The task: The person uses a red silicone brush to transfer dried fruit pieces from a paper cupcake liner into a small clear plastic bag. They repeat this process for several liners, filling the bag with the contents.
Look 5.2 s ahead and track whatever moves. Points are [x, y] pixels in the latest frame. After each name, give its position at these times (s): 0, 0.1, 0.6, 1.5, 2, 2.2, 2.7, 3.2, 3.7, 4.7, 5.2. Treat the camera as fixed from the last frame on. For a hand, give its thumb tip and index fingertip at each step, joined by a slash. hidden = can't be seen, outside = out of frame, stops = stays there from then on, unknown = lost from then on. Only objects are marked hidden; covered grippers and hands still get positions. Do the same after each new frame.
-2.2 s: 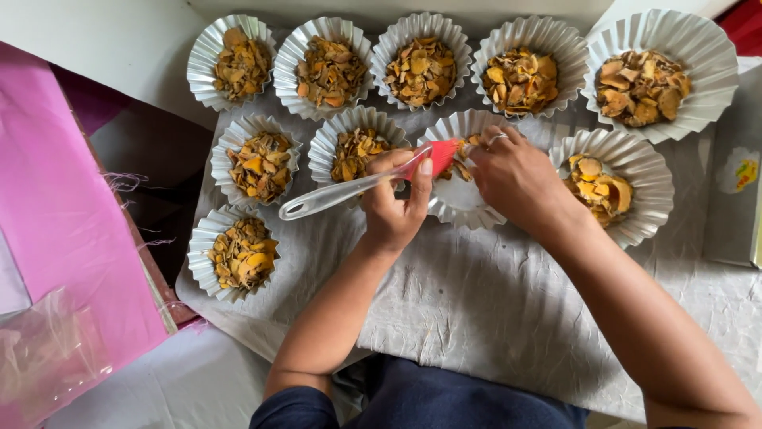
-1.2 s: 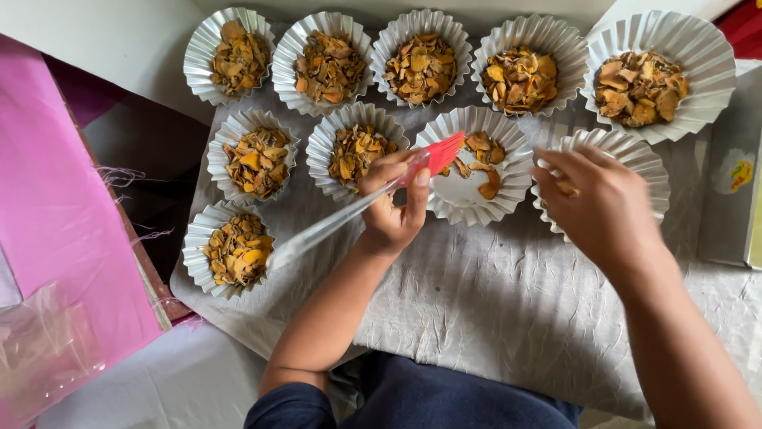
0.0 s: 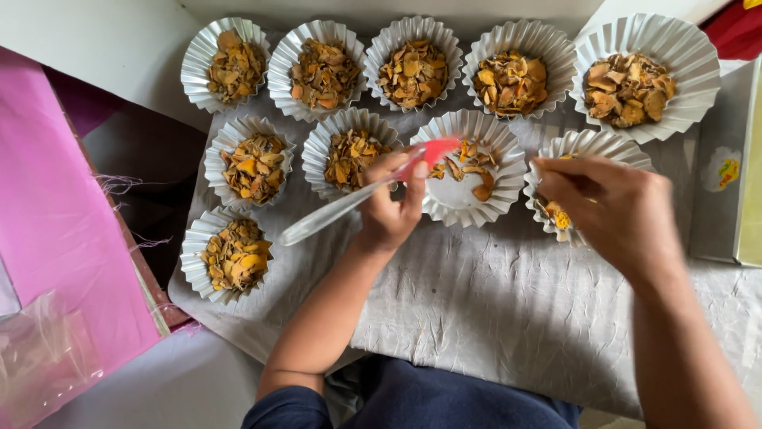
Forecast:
right hand: [548, 182]/[544, 165] [584, 199]/[586, 176] [481, 175]/[483, 174] [575, 192]/[578, 178] [481, 180]/[478, 173] [481, 177]/[483, 172] [465, 183]/[470, 170] [575, 205]/[574, 189] [462, 162]/[465, 157] [506, 185]/[510, 161] [482, 186]/[486, 187]

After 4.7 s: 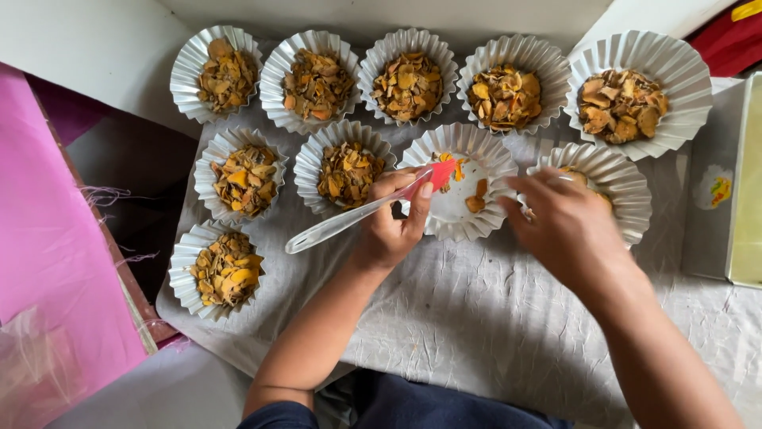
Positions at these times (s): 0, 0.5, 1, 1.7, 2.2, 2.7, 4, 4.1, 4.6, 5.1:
red silicone brush with clear handle: [379, 204] [380, 204] [400, 211] [367, 204] [372, 206] [375, 199] [356, 199] [356, 199] [395, 210] [374, 198]
left hand: [428, 192]/[414, 179] [432, 189]/[416, 180] [447, 198]/[437, 190] [418, 184]/[399, 175] [425, 185]/[408, 176] [422, 189]/[413, 178] [405, 181]/[387, 169] [407, 182]/[389, 170] [451, 196]/[434, 186] [422, 185]/[407, 173]
right hand: [502, 202]/[505, 177] [477, 199]/[481, 200] [475, 186]/[473, 173] [459, 184]/[464, 167] [456, 182]/[459, 179] [509, 184]/[507, 180] [450, 175]/[460, 163] [450, 176]/[459, 175] [465, 197]/[465, 178] [568, 204]/[571, 158]

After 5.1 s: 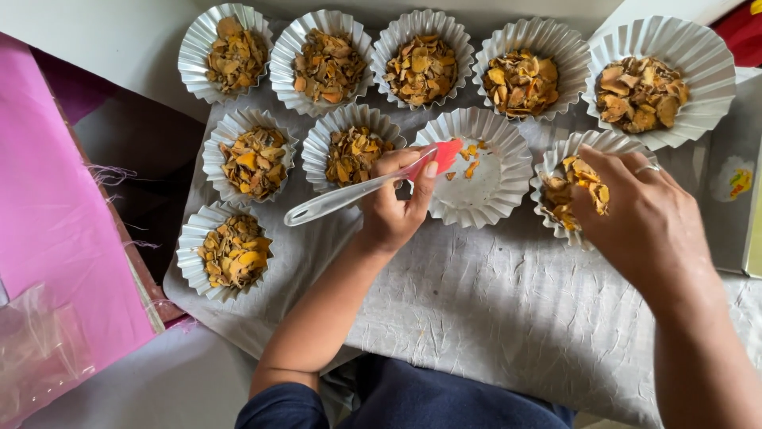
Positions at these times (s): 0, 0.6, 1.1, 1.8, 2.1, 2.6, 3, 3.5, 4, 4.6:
red silicone brush with clear handle: [381, 181] [375, 182] [375, 183] [399, 184] [385, 178] [389, 179] [379, 180] stops
left hand: [431, 169]/[416, 156] [428, 166]/[409, 156] [426, 166]/[410, 154] [445, 177]/[433, 161] [436, 168]/[422, 154] [439, 167]/[425, 154] [431, 162]/[415, 151] stops
right hand: [579, 192]/[583, 145] [467, 163]/[474, 161] [470, 173]/[475, 175] [504, 162]/[501, 164] [572, 192]/[583, 163] [478, 162]/[485, 169] [458, 174]/[467, 158] [471, 165]/[470, 160] [465, 166]/[482, 160] [469, 162]/[483, 167]

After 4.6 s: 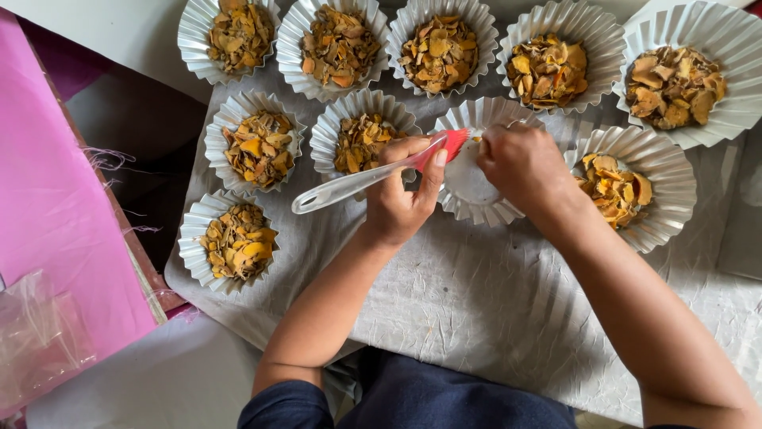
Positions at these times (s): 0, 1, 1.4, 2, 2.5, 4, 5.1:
red silicone brush with clear handle: [386, 172] [387, 174] [390, 175] [401, 176] [400, 174] [385, 177] [479, 36]
left hand: [441, 155]/[425, 141] [445, 160]/[428, 147] [448, 158]/[431, 148] [456, 169]/[438, 152] [454, 164]/[439, 149] [449, 163]/[430, 146] [433, 48]/[444, 16]
right hand: [481, 153]/[495, 159] [497, 166]/[499, 150] [478, 152]/[488, 155] [500, 153]/[494, 151] [547, 175]/[543, 168] [487, 146]/[489, 144] [531, 278]/[522, 233]

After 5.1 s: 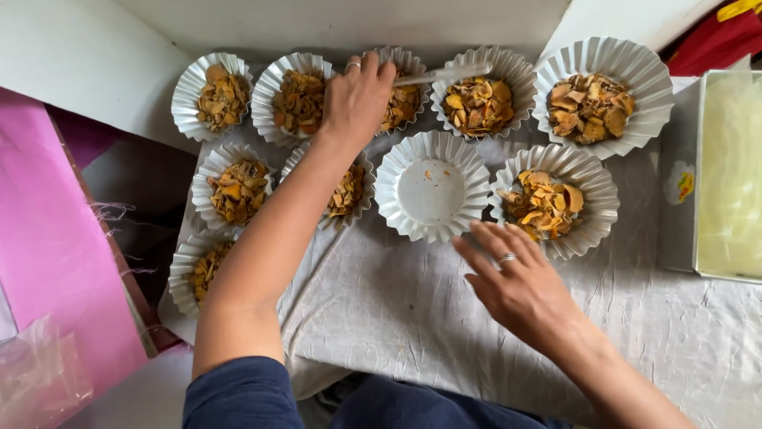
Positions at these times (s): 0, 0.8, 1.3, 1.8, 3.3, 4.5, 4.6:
fluted metal tin: [431, 186] [453, 257] [537, 288] [708, 351] stops
fluted metal tin of dried slices: [339, 186] [339, 186] [339, 186] [330, 167] [423, 182] [405, 181] [405, 181]
fluted metal tin of dried slices: [198, 272] [198, 272] [198, 272] [198, 272] [242, 287] [311, 182] [311, 182]
fluted metal tin of dried slices: [554, 200] [554, 200] [554, 200] [554, 200] [538, 204] [537, 214] [534, 210]
left hand: [377, 92]/[382, 66] [411, 133]/[392, 115] [482, 234]/[477, 231] [353, 219]/[336, 190] [287, 315]/[281, 316] [395, 235]/[380, 213] [402, 234]/[384, 210]
right hand: [471, 278]/[456, 237] [479, 330]/[466, 314] unknown

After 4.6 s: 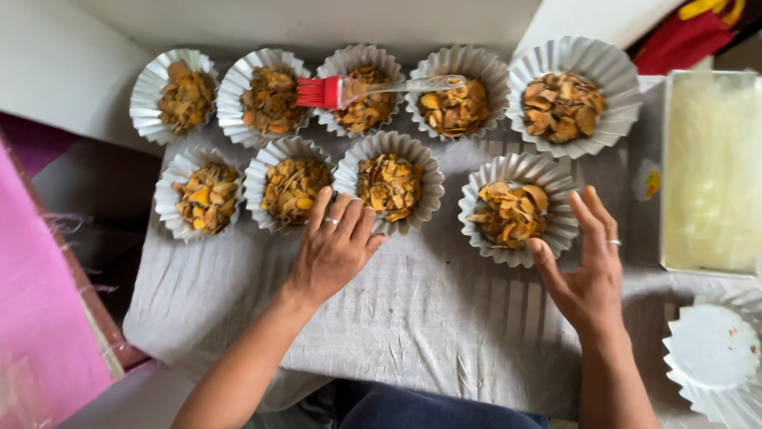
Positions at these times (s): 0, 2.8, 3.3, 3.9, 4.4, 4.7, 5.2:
fluted metal tin of dried slices: [519, 209] [521, 192] stops
small clear plastic bag: hidden [497, 188] [573, 264] [545, 255] [552, 265] [551, 262] [542, 264]
left hand: [388, 236]/[369, 212] [458, 209]/[493, 205] [552, 280]/[550, 326] [528, 263]/[511, 265] [546, 283]/[532, 268] [535, 282]/[530, 271] [510, 255]/[526, 248]
right hand: [534, 245]/[572, 196] [643, 300]/[736, 293] [509, 309]/[641, 229] [494, 271]/[591, 197] [488, 296]/[596, 206] [486, 298]/[587, 215] [481, 287]/[570, 222]

